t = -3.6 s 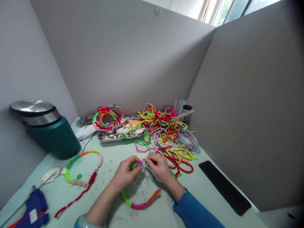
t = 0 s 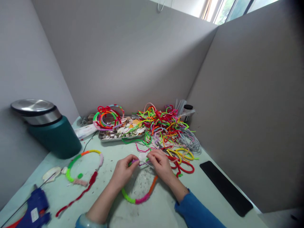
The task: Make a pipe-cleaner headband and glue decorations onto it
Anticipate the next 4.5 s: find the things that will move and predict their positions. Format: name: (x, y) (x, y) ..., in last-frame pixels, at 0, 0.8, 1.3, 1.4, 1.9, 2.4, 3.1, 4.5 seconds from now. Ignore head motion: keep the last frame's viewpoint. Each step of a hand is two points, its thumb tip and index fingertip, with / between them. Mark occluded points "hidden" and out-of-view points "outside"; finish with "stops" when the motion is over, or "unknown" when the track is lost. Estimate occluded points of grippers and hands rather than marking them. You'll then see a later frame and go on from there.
green, pink and orange pipe-cleaner headband: (135, 201) (141, 198) (139, 203) (138, 207) (135, 211) (136, 207) (140, 202) (135, 212)
left hand: (139, 160)/(139, 163) (138, 158)/(137, 160) (139, 162)/(142, 164) (140, 163)/(143, 168) (144, 166)/(142, 172) (142, 164)/(142, 166) (136, 159)/(135, 165) (143, 165)/(141, 171)
right hand: (150, 156)/(148, 159) (145, 166)/(144, 166) (145, 163)/(144, 166) (146, 161)/(146, 164) (147, 161)/(147, 164) (147, 160)/(147, 167) (146, 165)/(142, 162) (148, 160)/(147, 162)

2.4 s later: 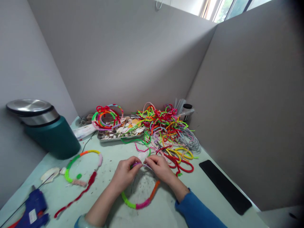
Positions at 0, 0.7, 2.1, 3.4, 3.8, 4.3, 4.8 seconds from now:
green, pink and orange pipe-cleaner headband: (135, 206) (139, 202) (135, 212) (138, 199) (139, 198) (141, 197) (139, 202)
left hand: (141, 164)/(142, 166) (136, 159)/(135, 165) (142, 165)/(141, 171) (136, 157)/(136, 160) (136, 157)/(137, 160) (136, 159)/(138, 159) (141, 164)/(142, 163)
right hand: (147, 159)/(146, 167) (145, 165)/(141, 162) (148, 160)/(146, 162) (148, 160)/(145, 159) (143, 169)/(143, 168) (143, 169)/(140, 169) (147, 161)/(145, 163)

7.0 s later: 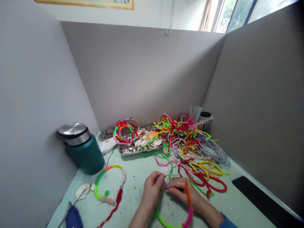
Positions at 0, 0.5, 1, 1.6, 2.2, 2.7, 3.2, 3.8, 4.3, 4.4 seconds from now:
green, pink and orange pipe-cleaner headband: (181, 226) (180, 227) (180, 227) (172, 218) outside outside outside outside stops
light purple pipe cleaner: (166, 185) (166, 186) (166, 182) (163, 178) (169, 180) (176, 182) (173, 183) (173, 188) stops
left hand: (165, 175)/(164, 180) (164, 175)/(162, 183) (165, 176)/(163, 182) (158, 171)/(156, 180) (164, 176)/(161, 182) (172, 184)/(169, 191) (169, 180)/(164, 188) (172, 188)/(172, 194) (174, 190)/(172, 197) (172, 190)/(172, 198)
right hand: (168, 189)/(167, 194) (169, 191)/(168, 192) (172, 184)/(170, 187) (173, 180)/(174, 187) (178, 175)/(179, 182) (183, 169)/(185, 179) (174, 187)/(170, 179) (175, 186)/(174, 189) (174, 178)/(176, 184) (174, 178)/(175, 183)

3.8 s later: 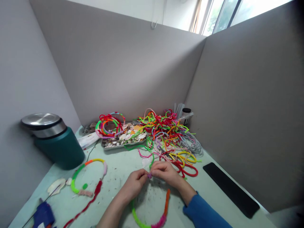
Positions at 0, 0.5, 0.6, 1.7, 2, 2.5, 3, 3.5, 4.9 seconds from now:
green, pink and orange pipe-cleaner headband: (150, 227) (148, 227) (149, 227) (148, 224) (150, 219) (150, 213) (151, 205) (152, 204) (149, 218)
light purple pipe cleaner: (150, 175) (149, 174) (149, 175) (149, 172) (146, 172) (149, 176) (143, 172) (143, 170) (146, 172)
left hand: (149, 175)/(149, 181) (150, 177)/(149, 184) (149, 177)/(148, 184) (148, 176)/(150, 180) (148, 174)/(149, 171) (145, 169)/(147, 172) (140, 166)/(140, 170) (140, 166)/(142, 167) (150, 174)/(150, 171)
right hand: (151, 172)/(150, 176) (151, 166)/(153, 172) (151, 166)/(152, 171) (151, 165)/(152, 170) (151, 169)/(152, 174) (151, 165)/(151, 172) (150, 172)/(149, 172) (149, 172)/(147, 172) (151, 170)/(156, 179)

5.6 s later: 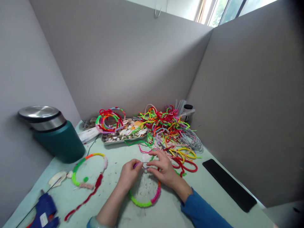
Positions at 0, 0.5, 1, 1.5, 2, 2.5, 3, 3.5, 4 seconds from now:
green, pink and orange pipe-cleaner headband: (151, 203) (153, 200) (151, 213) (150, 216) (152, 206) (154, 203) (154, 209) (152, 215) (152, 216)
left hand: (142, 163)/(142, 167) (142, 162)/(144, 163) (147, 168)/(149, 172) (150, 171)/(151, 169) (143, 164)/(143, 167) (144, 163)/(144, 168) (145, 166)/(145, 171) (150, 169)/(150, 175) (151, 171)/(151, 171)
right hand: (149, 169)/(148, 166) (152, 166)/(149, 167) (152, 163)/(150, 166) (152, 167)/(152, 171) (151, 163)/(150, 165) (149, 169)/(148, 170) (150, 167)/(148, 169) (151, 163)/(152, 167) (150, 167)/(152, 172)

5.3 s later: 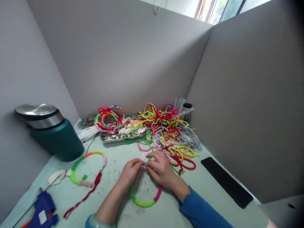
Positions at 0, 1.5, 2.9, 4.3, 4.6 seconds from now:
green, pink and orange pipe-cleaner headband: (154, 201) (150, 214) stops
left hand: (144, 161)/(142, 168) (149, 168)/(149, 174) (145, 165)/(144, 172) stops

